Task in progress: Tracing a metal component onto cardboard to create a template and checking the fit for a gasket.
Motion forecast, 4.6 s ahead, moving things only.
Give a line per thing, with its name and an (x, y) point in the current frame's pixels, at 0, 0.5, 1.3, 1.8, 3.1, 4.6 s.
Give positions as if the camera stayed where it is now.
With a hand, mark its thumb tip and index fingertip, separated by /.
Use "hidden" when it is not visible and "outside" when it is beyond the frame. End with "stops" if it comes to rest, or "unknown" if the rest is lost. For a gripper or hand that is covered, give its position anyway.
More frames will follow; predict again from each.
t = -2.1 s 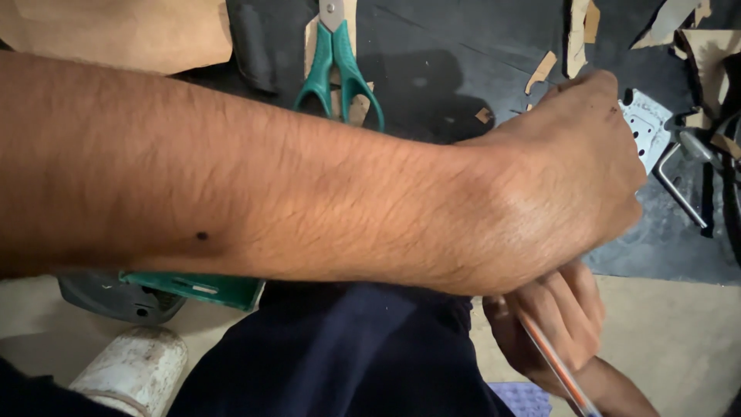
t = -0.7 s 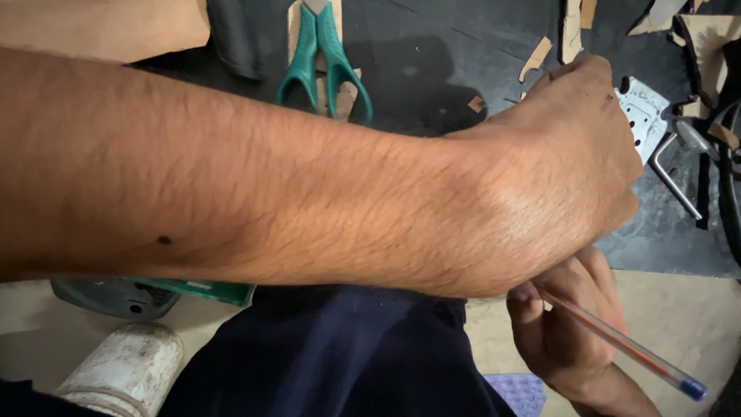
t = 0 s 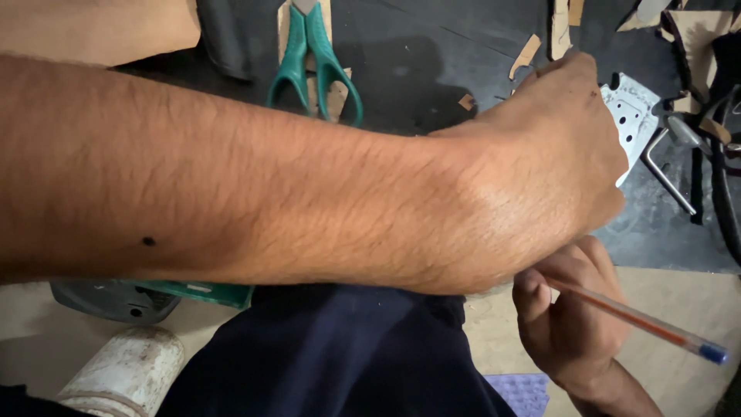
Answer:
orange ballpoint pen with blue ends: (614, 308) (625, 314) (625, 302) (639, 277) (629, 245) (620, 243)
left hand: (507, 225)/(512, 205) (477, 235)/(502, 204) (480, 239)/(489, 218) (487, 242)/(496, 218) (473, 164)/(475, 166) (501, 149)/(471, 168)
right hand: (535, 278)/(531, 262) (539, 284)/(534, 261) (542, 271)/(540, 256) (556, 251)/(553, 245) (546, 208)/(548, 190) (528, 203)/(528, 191)

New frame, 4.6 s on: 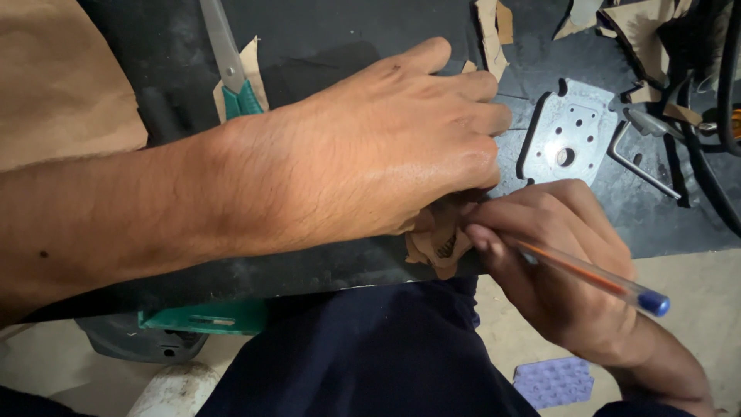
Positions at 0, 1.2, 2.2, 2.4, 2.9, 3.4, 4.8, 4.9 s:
orange ballpoint pen with blue ends: (567, 262) (524, 335) (567, 295) (573, 287) (583, 255) (573, 277) (575, 230) (575, 228)
left hand: (452, 175)/(424, 199) (434, 143)/(413, 200) (437, 149)/(427, 185) (442, 149)/(432, 183) (442, 154)/(447, 177) (439, 152)/(438, 180) stops
right hand: (477, 231)/(477, 217) (480, 305)/(473, 281) (510, 280)/(504, 264) (510, 271)/(506, 254) (529, 239)/(527, 227) (511, 263)/(512, 247) (527, 221)/(526, 210) (525, 219)/(526, 204)

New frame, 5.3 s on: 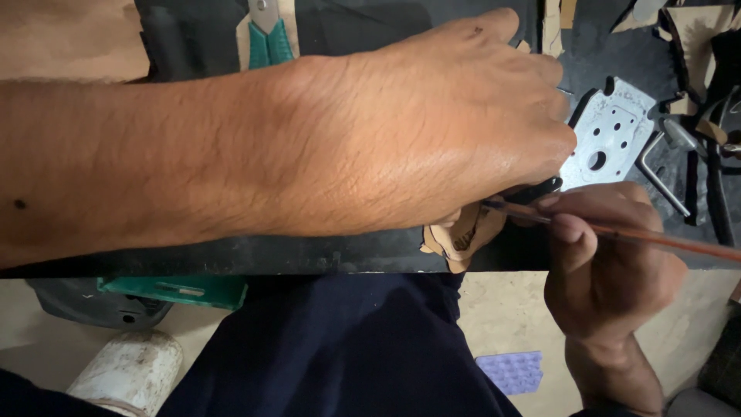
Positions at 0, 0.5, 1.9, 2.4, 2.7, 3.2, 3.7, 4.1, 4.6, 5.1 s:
orange ballpoint pen with blue ends: (621, 233) (624, 250) (620, 254) (622, 254) (622, 256) (613, 269) (614, 268) (617, 255) (612, 252) (620, 245)
left hand: (484, 136)/(478, 175) (482, 154)/(478, 173) (506, 163)/(484, 167) (487, 153)/(490, 168) (494, 153)/(483, 169) (494, 161)/(486, 172) (493, 154)/(481, 169) (484, 154)/(479, 171) (493, 166)/(478, 177) (491, 196)/(469, 184)
right hand: (576, 222)/(570, 209) (568, 237)/(553, 212) (550, 217)/(551, 205) (562, 221)/(559, 204) (562, 222)/(560, 209) (552, 243)/(550, 220) (556, 243)/(554, 228) (572, 241)/(569, 225) (536, 230)/(529, 213) (541, 214)/(533, 197)

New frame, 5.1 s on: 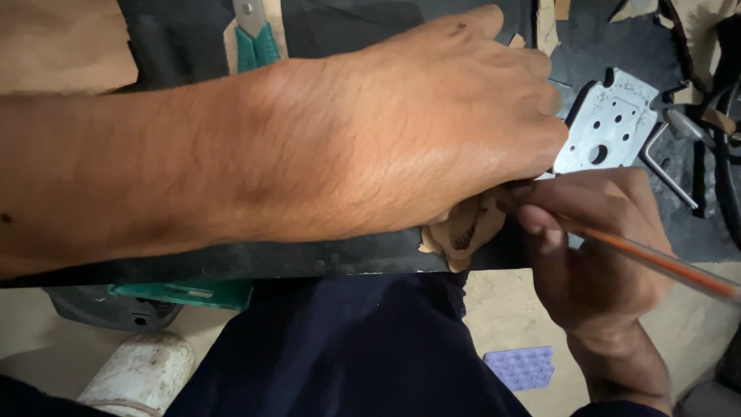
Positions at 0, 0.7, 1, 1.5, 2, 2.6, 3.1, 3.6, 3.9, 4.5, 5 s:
orange ballpoint pen with blue ends: (619, 243) (622, 244) (621, 246) (617, 254) (622, 250) (726, 272) (722, 279) (710, 258) (718, 253) (665, 280) (625, 257)
cardboard gasket template with cut-out centre: (467, 208) (468, 207) (468, 207) (469, 208) (469, 206) (492, 189) (501, 114) (504, 98) (498, 93) (544, 224) (516, 209)
left hand: (488, 195)/(465, 184) (478, 158)/(471, 170) (486, 151)/(480, 168) (493, 159)/(476, 167) (483, 143)/(478, 170) (490, 123)/(491, 143) (501, 14)/(534, 32) (502, 291)/(438, 266) (485, 179)/(520, 88) (540, 280)/(501, 284) (531, 305)/(532, 247)
right hand: (538, 214)/(530, 195) (562, 226)/(556, 206) (561, 223)/(558, 212) (540, 216)/(544, 197) (555, 225)/(555, 206) (727, 256)/(695, 235) (670, 245)/(689, 236) (603, 209)/(634, 184) (643, 186)/(636, 161) (555, 284)/(583, 245) (529, 241)/(554, 229)

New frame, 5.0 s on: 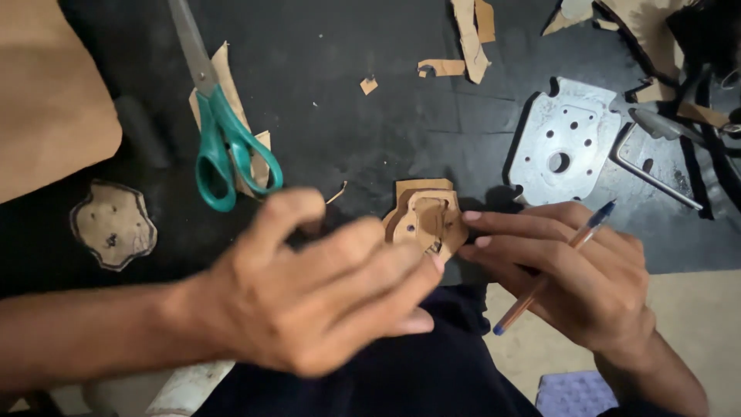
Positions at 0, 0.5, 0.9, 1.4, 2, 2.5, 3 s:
orange ballpoint pen with blue ends: (555, 268) (548, 258) (547, 263) (534, 261) (525, 271) (527, 265) (553, 253)
cardboard gasket template with cut-out centre: (430, 227) (425, 219) (424, 220) (420, 220) (417, 222) (418, 221) (404, 220)
left hand: (448, 317)/(433, 262) (417, 251)/(415, 192) (412, 244)/(415, 190) (406, 232)/(404, 193) (398, 243)/(395, 199) (388, 282)/(433, 227) (384, 308)/(389, 220)
right hand: (465, 255)/(484, 243) (459, 249)/(477, 233) (451, 266)/(477, 232) (447, 261)/(466, 229) (439, 255)/(458, 237) (453, 254)/(460, 237) (485, 258)/(488, 217)

